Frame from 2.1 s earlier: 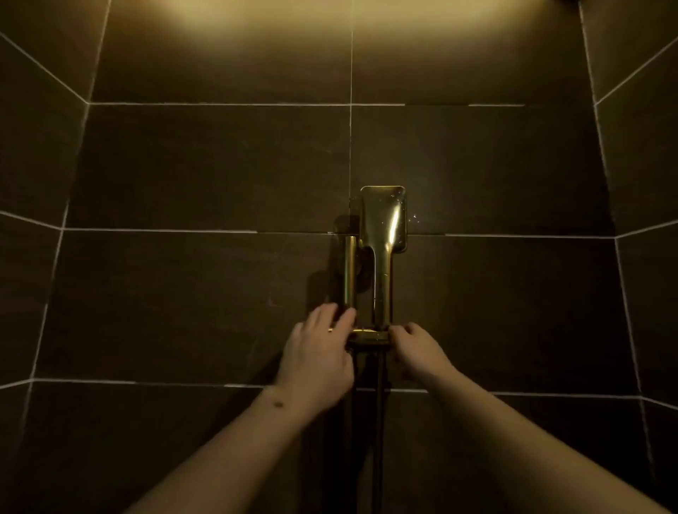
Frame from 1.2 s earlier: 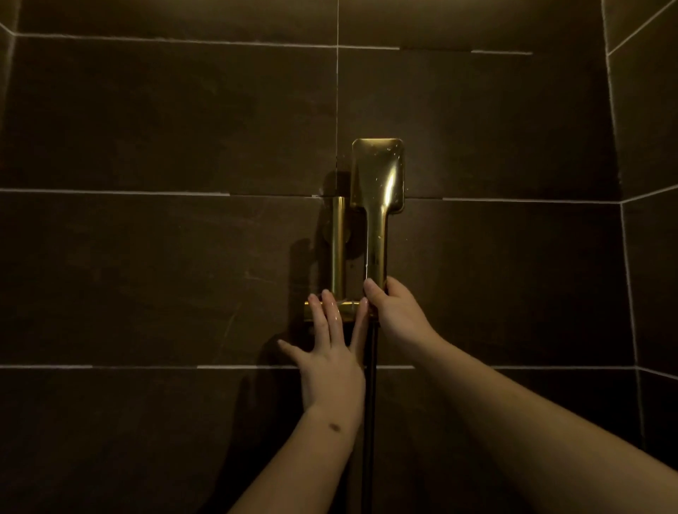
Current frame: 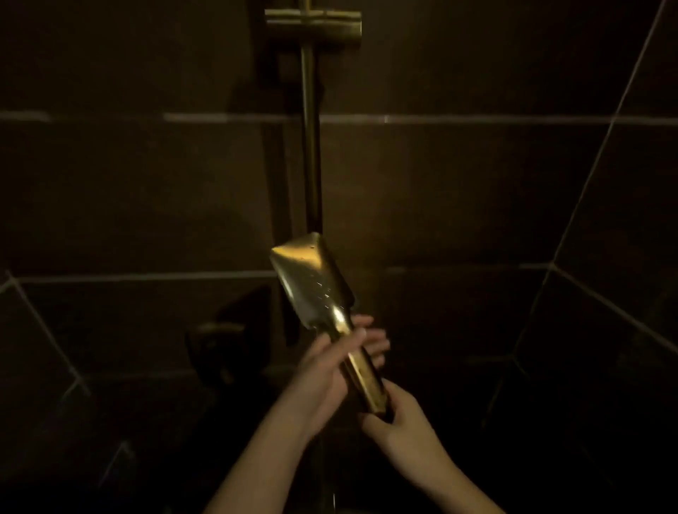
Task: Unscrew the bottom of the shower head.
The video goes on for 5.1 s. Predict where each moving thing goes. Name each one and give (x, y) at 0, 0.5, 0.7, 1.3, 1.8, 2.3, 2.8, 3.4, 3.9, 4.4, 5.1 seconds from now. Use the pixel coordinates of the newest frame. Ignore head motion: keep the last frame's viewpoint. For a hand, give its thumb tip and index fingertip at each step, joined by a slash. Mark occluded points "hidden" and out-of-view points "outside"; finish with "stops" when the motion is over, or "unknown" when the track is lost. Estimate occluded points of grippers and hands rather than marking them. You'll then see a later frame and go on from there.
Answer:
gold shower head: (331, 313) (305, 421) (291, 433) (330, 424) (315, 448) (337, 427) (330, 412) (300, 425) (314, 403) (310, 403) (294, 413)
metal shower hose: (379, 418) outside outside outside outside outside hidden hidden outside hidden hidden
left hand: (370, 336)/(369, 325) (346, 402)/(351, 419) (336, 417)/(365, 406) (372, 427)/(354, 461) (349, 427)/(353, 450) (380, 432)/(365, 462) (359, 408)/(358, 422) (348, 405)/(342, 427) (359, 383)/(349, 432) (346, 389)/(341, 409) (342, 388)/(331, 422)
right hand: (360, 422)/(346, 396) outside outside outside outside outside outside outside outside (326, 508)/outside (336, 507)/outside

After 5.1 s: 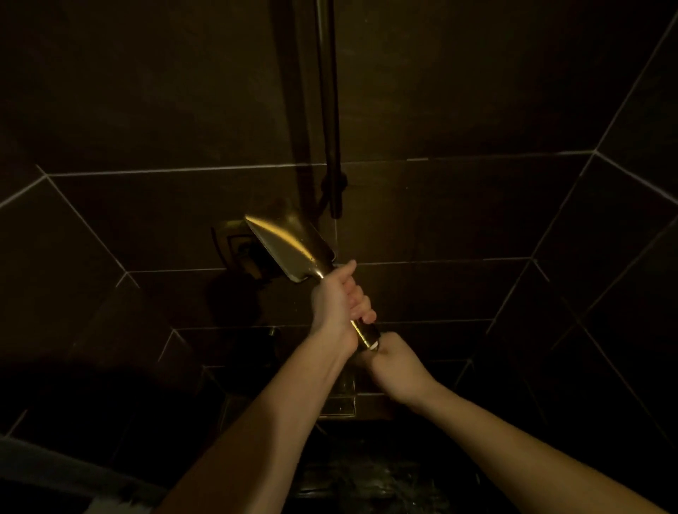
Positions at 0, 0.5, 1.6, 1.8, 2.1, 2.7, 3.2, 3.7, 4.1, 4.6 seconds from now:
gold shower head: (314, 267) (320, 225) (357, 215) (342, 214) (314, 238) (315, 227) (332, 227) (342, 219) (357, 197) (352, 209)
metal shower hose: hidden (391, 410) (382, 384) (402, 380) (403, 384) (405, 394) (401, 395) (401, 394) (401, 392) hidden
left hand: (359, 266)/(349, 290) (370, 237)/(388, 222) (382, 248)/(389, 237) (382, 226)/(394, 250) (353, 217)/(353, 253) (368, 232)/(375, 235) (390, 227)/(371, 262) (385, 237)/(380, 245) (401, 210)/(391, 243) (395, 211)/(397, 228)
right hand: (354, 360)/(355, 366) (347, 353)/(380, 341) (341, 323)/(351, 338) (347, 335)/(374, 344) (368, 322)/(366, 325) (352, 341)/(383, 338) (361, 341)/(367, 343) (366, 325)/(368, 333) (358, 338)/(392, 336) (370, 321)/(376, 323)

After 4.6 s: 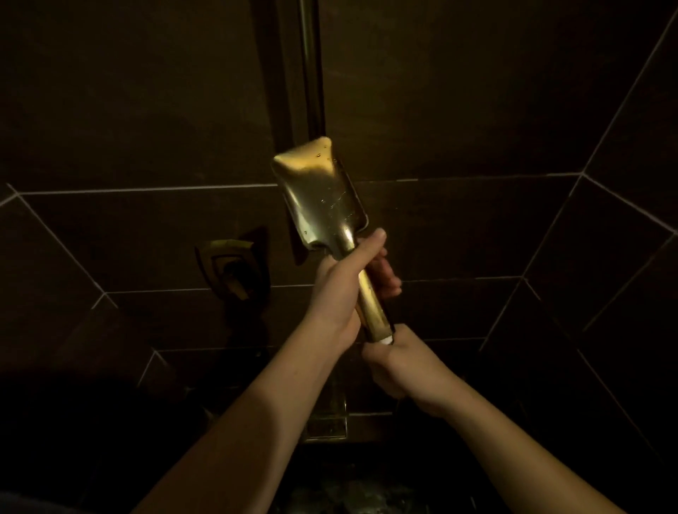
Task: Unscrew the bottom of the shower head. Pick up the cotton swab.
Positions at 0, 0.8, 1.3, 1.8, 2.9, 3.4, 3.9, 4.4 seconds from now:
gold shower head: (339, 235) (309, 237) (279, 245) (273, 232) (306, 92) outside outside outside
metal shower hose: hidden hidden (431, 436) (447, 386) (396, 208) outside outside outside
left hand: (385, 239)/(386, 256) (344, 234)/(335, 270) (319, 238)/(311, 265) (320, 231)/(316, 266) (352, 133)/(319, 159) outside outside outside
right hand: (359, 354)/(365, 358) (360, 349)/(375, 357) (425, 376)/(428, 370) (445, 298)/(448, 299) (432, 52)/(448, 58) outside outside outside

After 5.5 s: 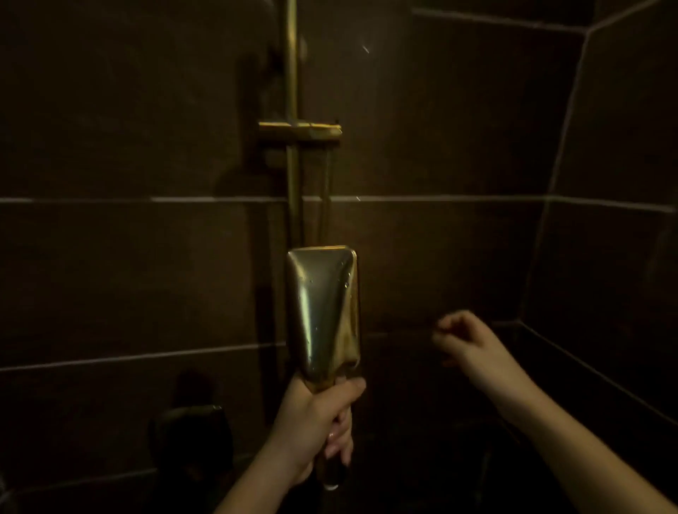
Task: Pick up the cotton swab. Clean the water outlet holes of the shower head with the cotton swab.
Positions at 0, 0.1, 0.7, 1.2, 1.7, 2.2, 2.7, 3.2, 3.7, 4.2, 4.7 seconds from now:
gold shower head: (327, 360) (367, 411) outside outside outside (366, 494) outside outside outside (352, 513) outside
white cotton swab: hidden hidden hidden hidden outside (428, 489) (304, 453) (344, 444) (357, 474) (370, 505) (399, 453)
left hand: (368, 388)/(342, 419) (403, 452)/(378, 481) outside outside outside outside/(353, 508) outside outside outside/(333, 505) outside/(342, 504) outside/(330, 472)
right hand: (433, 333)/(433, 327) (489, 423)/(489, 411) unknown

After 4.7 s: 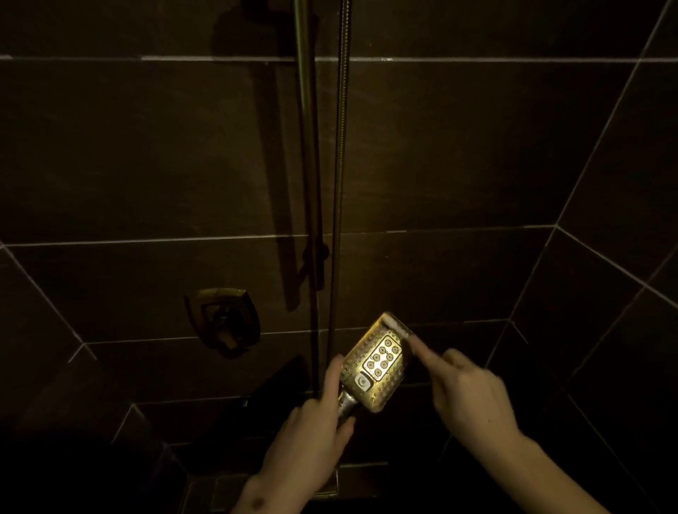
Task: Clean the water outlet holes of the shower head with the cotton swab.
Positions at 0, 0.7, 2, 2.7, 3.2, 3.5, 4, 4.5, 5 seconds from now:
gold shower head: (361, 384) (360, 382) (362, 377) (349, 380) (346, 373) (345, 373) (343, 368) (357, 368) (334, 360)
white cotton swab: (408, 337) (404, 349) (409, 342) (369, 377) (384, 341) (398, 327) (402, 319) (405, 342) (380, 346)
left hand: (359, 418)/(342, 345) (354, 411)/(339, 356) (359, 413)/(340, 343) (346, 414)/(327, 344) (347, 406)/(318, 338) (350, 409)/(323, 341) (351, 403)/(323, 337) (361, 399)/(341, 333) (341, 393)/(314, 330)
right hand: (430, 384)/(414, 326) (429, 400)/(408, 343) (428, 408)/(413, 340) (407, 431)/(378, 369) (426, 384)/(398, 331) (432, 387)/(406, 330) (437, 392)/(408, 322) (448, 407)/(415, 338) (428, 396)/(395, 340)

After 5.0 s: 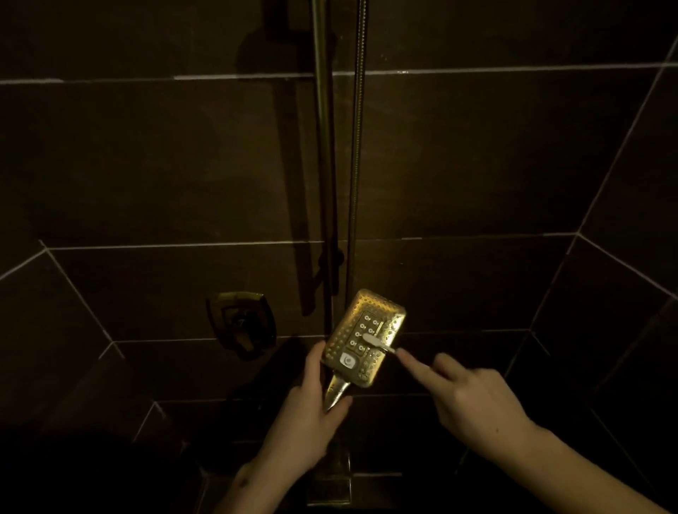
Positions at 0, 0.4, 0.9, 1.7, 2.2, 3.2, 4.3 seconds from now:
gold shower head: (346, 364) (345, 367) (342, 369) (352, 363) (366, 381) stops
white cotton swab: (392, 351) (415, 322) (390, 369) (399, 358) (382, 393) (418, 338) (417, 324)
left hand: (353, 397)/(328, 333) (353, 403)/(332, 341) (352, 404)/(327, 346) (358, 402)/(335, 340) (353, 411)/(360, 343) (373, 417)/(343, 353) (372, 417)/(332, 355)
right hand: (440, 403)/(407, 346) (448, 370)/(426, 319) (434, 420)/(403, 365) (428, 408)/(407, 351) (437, 414)/(388, 378) (437, 402)/(423, 335) (425, 377)/(425, 320)

